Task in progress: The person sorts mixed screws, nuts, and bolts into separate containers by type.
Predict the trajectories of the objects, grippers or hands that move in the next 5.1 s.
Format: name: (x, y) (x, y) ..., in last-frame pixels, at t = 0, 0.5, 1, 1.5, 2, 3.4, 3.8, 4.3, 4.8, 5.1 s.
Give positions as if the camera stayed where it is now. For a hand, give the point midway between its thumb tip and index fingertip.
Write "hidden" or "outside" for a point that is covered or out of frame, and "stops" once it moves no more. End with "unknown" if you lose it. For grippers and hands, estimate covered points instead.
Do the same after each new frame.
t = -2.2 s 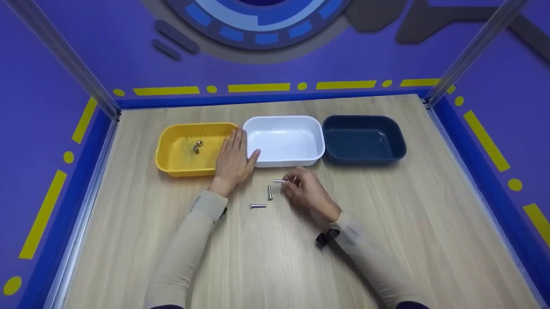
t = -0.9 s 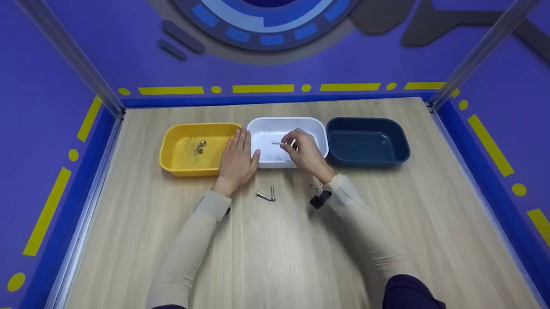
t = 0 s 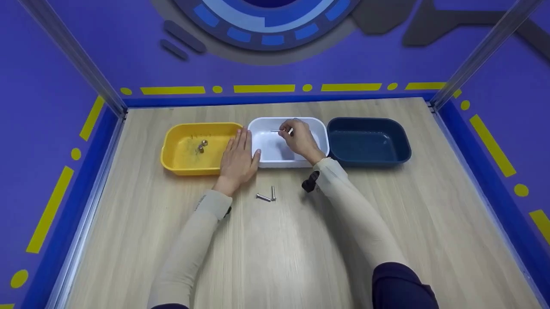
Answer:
right hand: (283, 135) (285, 135) (285, 138) (282, 148) (277, 165) (276, 194) (280, 194) stops

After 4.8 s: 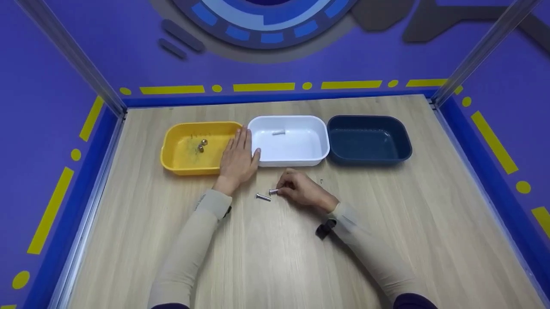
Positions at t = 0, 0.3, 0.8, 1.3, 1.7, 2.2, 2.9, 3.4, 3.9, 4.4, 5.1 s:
silver bolt: (276, 191) (277, 190) (275, 181) (274, 172) (274, 165) (276, 155) (281, 142) (285, 136) (286, 133) (286, 132) (293, 155)
right hand: (281, 193) (282, 192) (281, 184) (279, 175) (281, 168) (281, 158) (286, 145) (291, 140) (293, 137) stops

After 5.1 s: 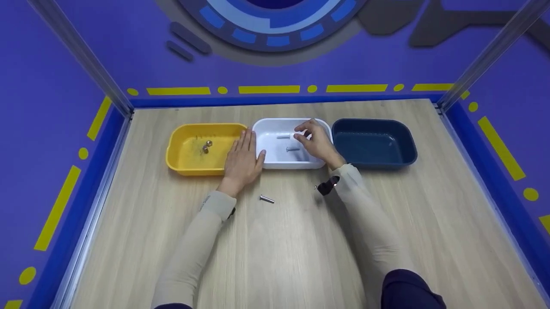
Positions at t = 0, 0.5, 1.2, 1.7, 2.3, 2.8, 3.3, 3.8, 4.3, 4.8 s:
right hand: (298, 137) (298, 140) (287, 156) (282, 171) (277, 188) (272, 199) (269, 204) (269, 205) (271, 204) (273, 195)

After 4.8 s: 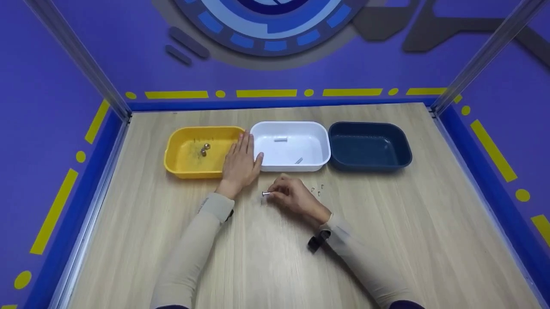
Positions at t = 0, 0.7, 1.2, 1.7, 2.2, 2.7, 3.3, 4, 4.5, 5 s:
silver bolt: (268, 194) (272, 177) (273, 165) (280, 152) (285, 142) (287, 138) (287, 150) stops
right hand: (271, 197) (275, 182) (277, 169) (283, 156) (288, 146) (291, 142) (292, 139) (300, 138) (309, 141) (331, 142)

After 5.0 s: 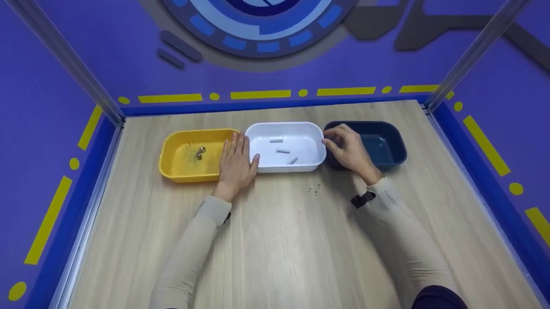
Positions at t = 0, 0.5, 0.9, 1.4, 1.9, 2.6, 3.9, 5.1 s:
left hand: (257, 149) (263, 151) (276, 157) (295, 169) (307, 185) (310, 188) (312, 191) (313, 195)
right hand: (326, 141) (346, 143) (359, 143) (375, 145) (383, 149) (394, 150) unknown

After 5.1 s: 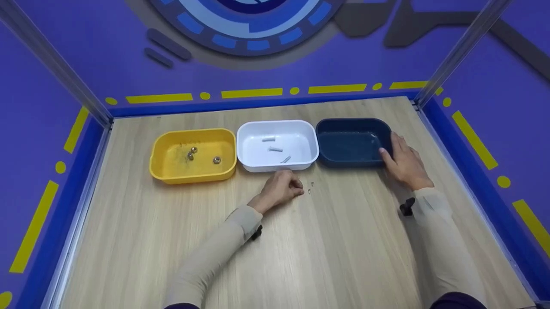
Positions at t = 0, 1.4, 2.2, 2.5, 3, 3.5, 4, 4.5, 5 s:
tiny dark screw: (303, 190) (323, 180) (335, 155) (342, 150) (351, 139) (353, 123) hidden hidden hidden
left hand: (306, 193) (325, 183) (337, 161) (344, 155) (353, 144) (355, 128) (354, 127) (353, 127) (348, 133)

